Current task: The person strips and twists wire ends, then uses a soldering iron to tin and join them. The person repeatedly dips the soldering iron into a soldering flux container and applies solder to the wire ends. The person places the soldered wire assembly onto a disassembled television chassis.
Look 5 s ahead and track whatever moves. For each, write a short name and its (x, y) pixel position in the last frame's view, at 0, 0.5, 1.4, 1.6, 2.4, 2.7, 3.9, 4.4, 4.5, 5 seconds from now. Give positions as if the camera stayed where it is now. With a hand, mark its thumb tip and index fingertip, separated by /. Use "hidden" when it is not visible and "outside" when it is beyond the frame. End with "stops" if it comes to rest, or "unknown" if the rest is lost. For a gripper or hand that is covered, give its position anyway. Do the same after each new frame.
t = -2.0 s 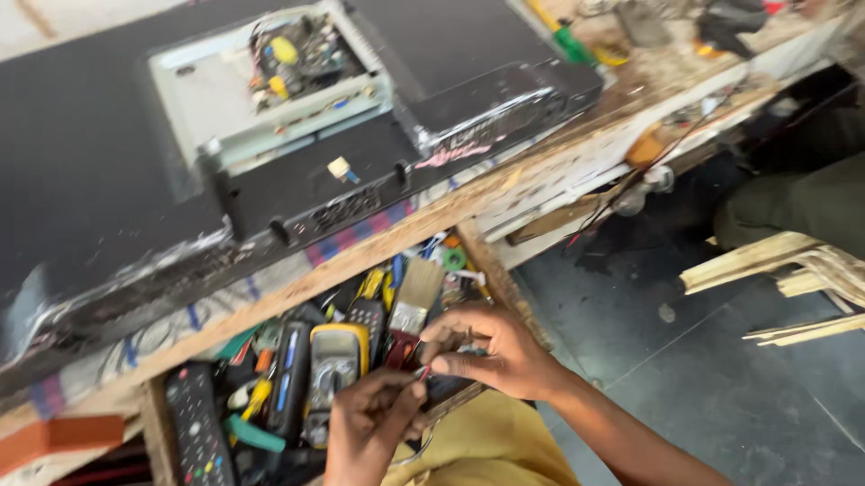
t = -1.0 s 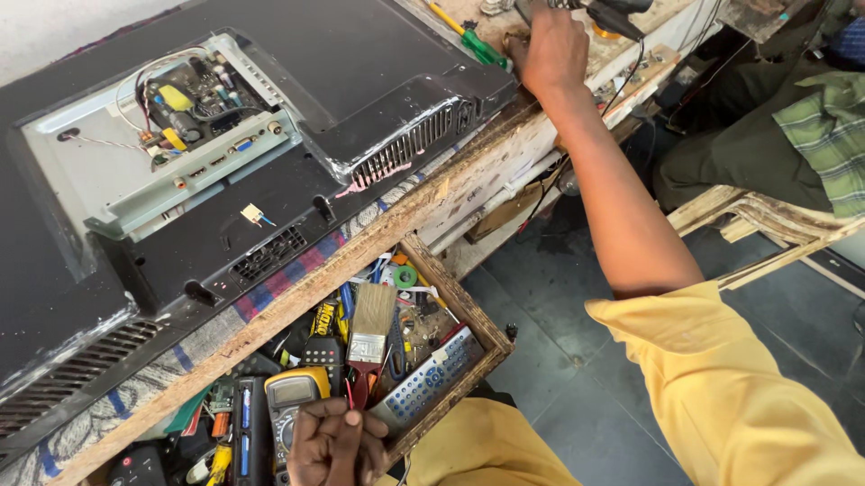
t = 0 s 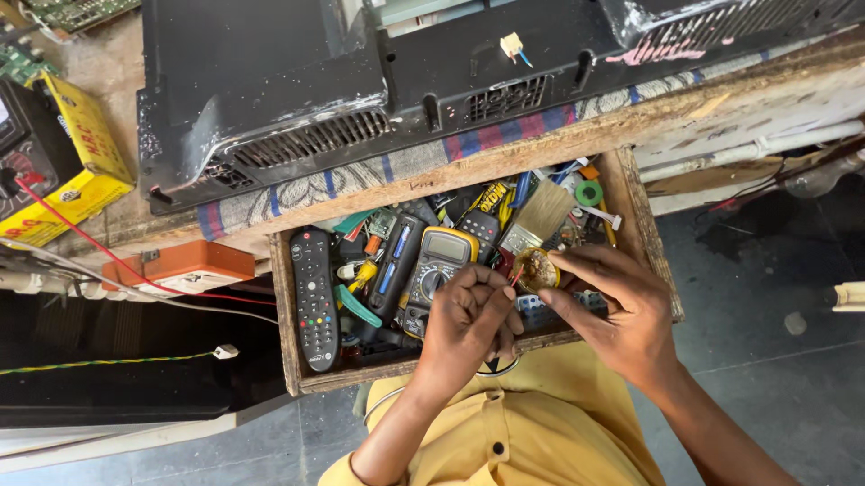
small yellow flux tin: (537, 270) (533, 272) (558, 260) (531, 277) (516, 281) (601, 228) hidden hidden hidden hidden
right hand: (548, 294)/(555, 251) (546, 295)/(554, 255) (572, 281)/(581, 245) (549, 298)/(551, 266) (535, 304)/(527, 274) (622, 249)/(638, 210) (843, 100)/(864, 83) (590, 266)/(582, 261) (592, 266)/(582, 261) (595, 251)/(575, 235)

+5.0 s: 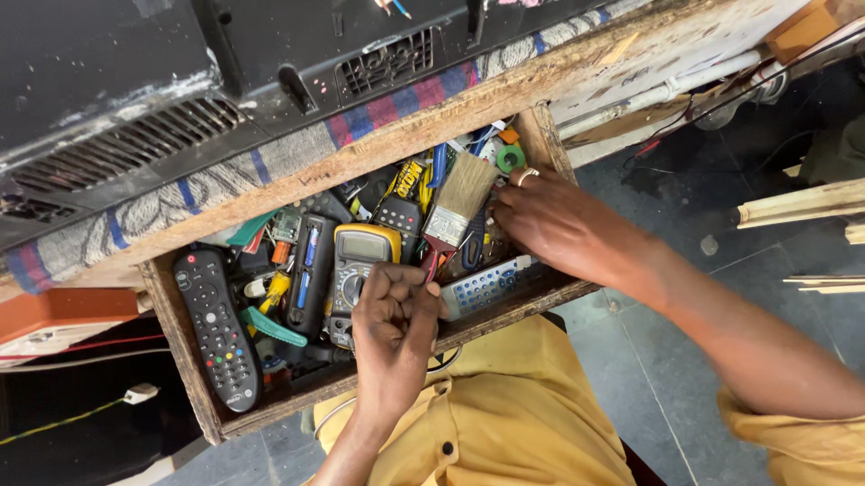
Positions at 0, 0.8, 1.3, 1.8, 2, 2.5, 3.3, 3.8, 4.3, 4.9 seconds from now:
dark blue-handled tool: (473, 243) (473, 243) (473, 243) (473, 243) (473, 243) (473, 243) (473, 243) (473, 243) (461, 245) (448, 247)
right hand: (522, 223)/(499, 209) (529, 216)/(495, 207) (531, 221)/(500, 207) (522, 216)/(500, 208) (527, 224)/(497, 208) (521, 223)/(491, 207) (551, 208)/(544, 174) outside outside (504, 234)/(464, 230)

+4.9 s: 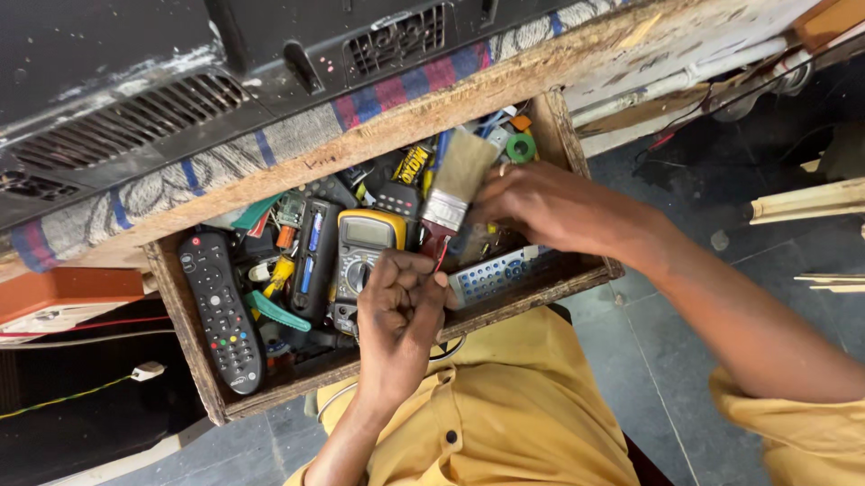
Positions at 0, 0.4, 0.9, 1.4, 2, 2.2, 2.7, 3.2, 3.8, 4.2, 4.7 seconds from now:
paintbrush with dark red handle: (450, 200) (432, 194) (450, 200) (452, 208) stops
right hand: (518, 227)/(477, 222) (489, 211)/(465, 205) (509, 236)/(496, 237) (507, 238)/(495, 238) (488, 250)/(503, 247) (489, 251)/(505, 251) (505, 254)/(495, 230) (803, 13)/(816, 4) outside outside (589, 222)/(568, 211)

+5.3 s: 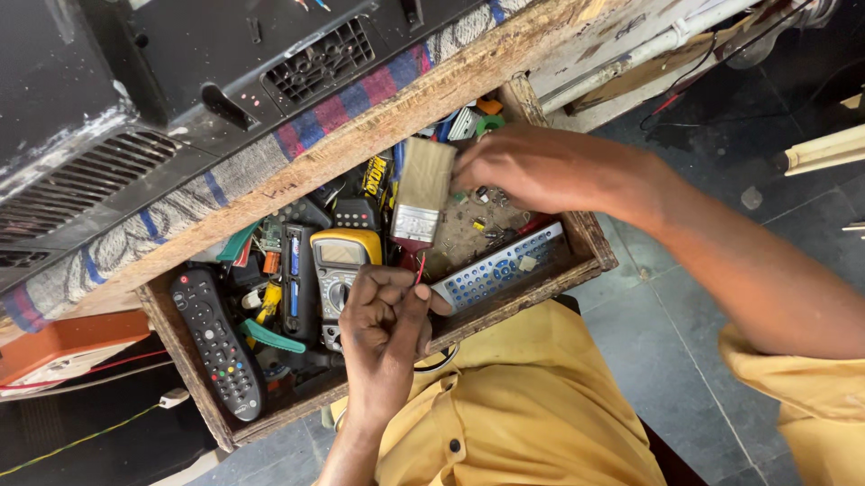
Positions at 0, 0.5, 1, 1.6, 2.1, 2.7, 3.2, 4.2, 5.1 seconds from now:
thin red and black wire: (420, 270) (421, 269) (423, 271) (428, 268) (428, 268) (449, 278) (443, 279) (426, 276) (425, 280)
light grey remote with blue buttons: (499, 269) (499, 269) (499, 269) (488, 273) (421, 219) (446, 216) (461, 211) (437, 194) (436, 202)
paintbrush with dark red handle: (418, 212) (438, 217) (438, 217) (438, 217) (429, 213) (417, 207) (421, 214) (410, 211) (410, 211)
small red stick: (532, 224) (532, 224) (532, 224) (532, 224) (532, 224) (532, 224) (532, 224) (498, 215) (478, 188)
left hand: (420, 288)/(413, 288) (422, 287)/(414, 285) (421, 289)/(413, 286) (427, 285)/(420, 285) (426, 286)/(419, 286) (442, 295)/(437, 294) (436, 295)/(426, 286) (425, 288)/(408, 276) (424, 292)/(407, 280)
right hand: (489, 182)/(455, 184) (520, 188)/(503, 185) (522, 172)/(486, 157) (546, 229)/(546, 228) (437, 195)/(434, 164) (513, 194)/(495, 184) (533, 203)/(505, 201) (515, 237)/(509, 218) (508, 205)/(478, 209)

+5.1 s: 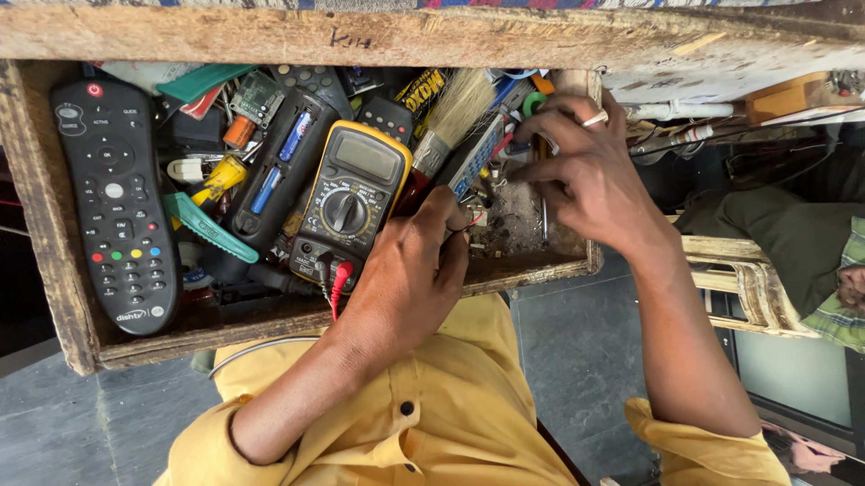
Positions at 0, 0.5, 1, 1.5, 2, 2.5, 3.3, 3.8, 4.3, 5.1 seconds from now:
thin red and black wire: (470, 224) (472, 227) (476, 226) (483, 223) (482, 230) (467, 232) (455, 249) (415, 246) (411, 240) (418, 224)
light grey remote with blue buttons: (477, 157) (479, 159) (483, 162) (489, 157) (512, 167) (497, 185) (483, 195) stops
left hand: (458, 237)/(453, 216) (462, 237)/(456, 219) (463, 240)/(456, 221) (469, 236)/(460, 223) (472, 242)/(466, 225) (453, 243)/(451, 231) (440, 259)/(451, 240) (392, 251)/(401, 235) (396, 244)/(401, 233) (406, 244)/(394, 225)
right hand: (539, 195)/(515, 185) (537, 189)/(505, 186) (531, 199)/(519, 185) (511, 184)/(517, 176) (750, 136)/(754, 150) outside outside outside outside outside

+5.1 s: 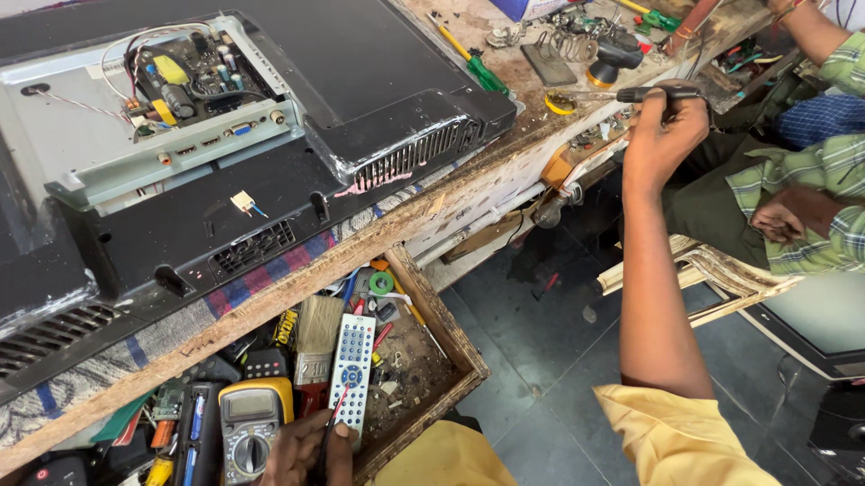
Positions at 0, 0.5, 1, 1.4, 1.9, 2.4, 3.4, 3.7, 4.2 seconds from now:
thin red and black wire: (339, 404) (340, 402) (339, 400) (340, 401) (339, 400) (348, 400) (366, 419) stops
black-handled soldering iron: (630, 94) (625, 94) (614, 109) (605, 114) (603, 114) (607, 137) (426, 331) (422, 334) (420, 336)
left hand: (337, 427)/(321, 418) (338, 424)/(323, 417) (334, 425)/(322, 420) (335, 426)/(324, 419) (335, 426)/(324, 417) (345, 426)/(337, 408) (350, 427)/(351, 420) stops
right hand: (658, 92)/(656, 95) (652, 92)/(652, 92) (651, 104)/(650, 103) (641, 108)/(638, 108) (641, 106)/(639, 106) (662, 128)/(646, 131) (474, 276)/(463, 282) (471, 277)/(459, 286) (469, 278)/(456, 281)

